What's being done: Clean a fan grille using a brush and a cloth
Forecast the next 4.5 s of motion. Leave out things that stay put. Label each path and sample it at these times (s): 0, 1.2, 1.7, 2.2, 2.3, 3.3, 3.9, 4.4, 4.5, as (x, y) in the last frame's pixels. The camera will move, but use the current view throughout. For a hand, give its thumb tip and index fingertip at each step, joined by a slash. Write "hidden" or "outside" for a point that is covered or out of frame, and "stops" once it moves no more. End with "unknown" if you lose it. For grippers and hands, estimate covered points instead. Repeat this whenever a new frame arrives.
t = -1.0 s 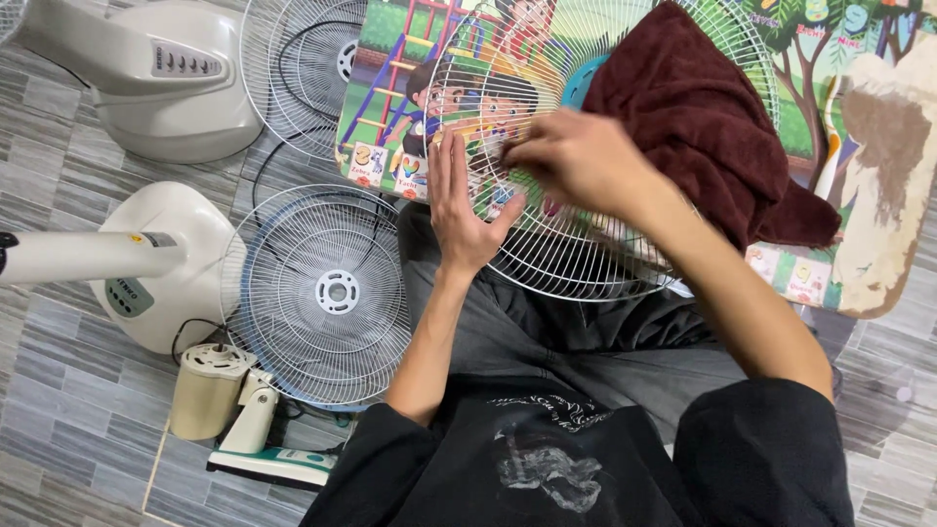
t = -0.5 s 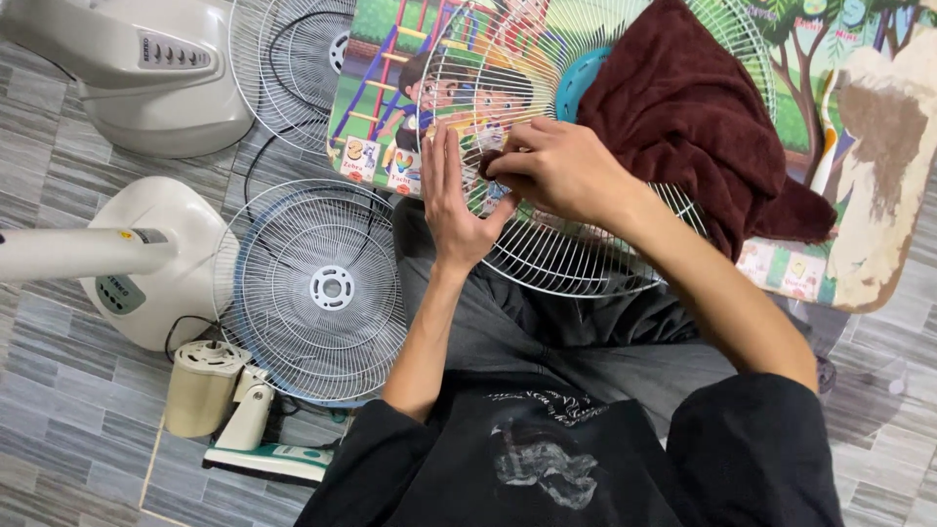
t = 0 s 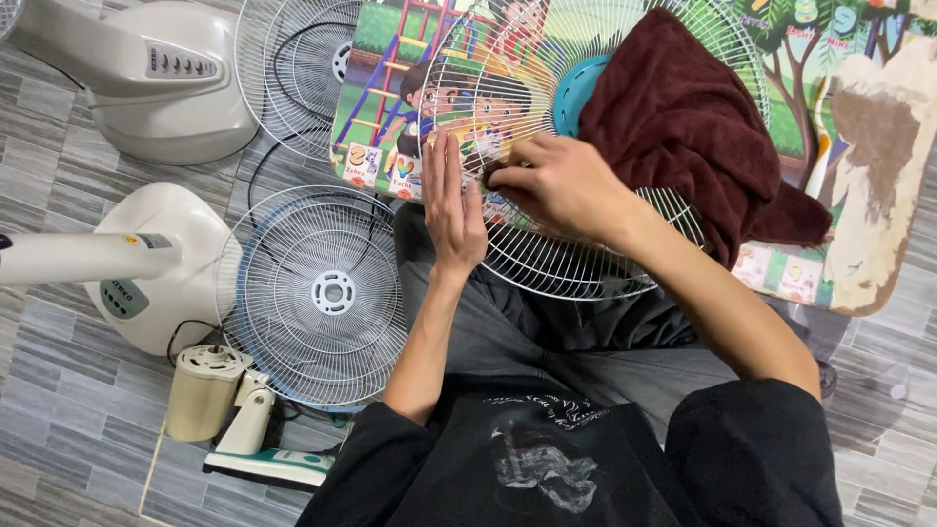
maroon cloth: (691, 132) (691, 138) (684, 144) (681, 143) (673, 144) (676, 147) (693, 165) (699, 167) (701, 163)
right hand: (517, 186)/(504, 178) (549, 178)/(539, 173) (533, 196)/(526, 191) (533, 197)/(518, 194) (521, 212)/(506, 207) (515, 212)/(504, 209) (522, 232)/(512, 227) (528, 209)/(528, 209) (546, 181)/(549, 181)

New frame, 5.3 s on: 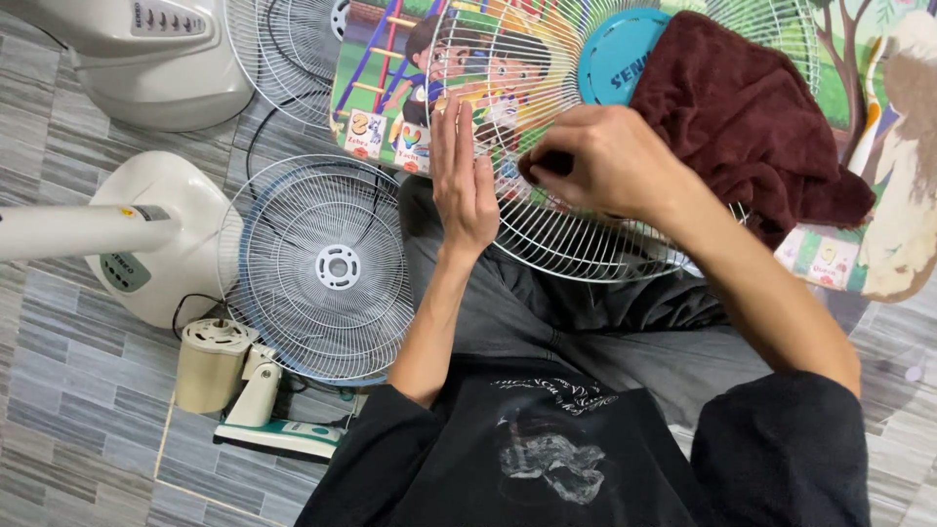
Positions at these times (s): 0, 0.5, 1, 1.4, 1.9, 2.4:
maroon cloth: (739, 120) (729, 122) (739, 121) (742, 120) (752, 123) (738, 154)
right hand: (544, 173)/(539, 157) (528, 184)/(529, 173) (564, 152)/(559, 136) (548, 173)/(541, 156) (582, 140)/(587, 124) (584, 214)/(575, 196)

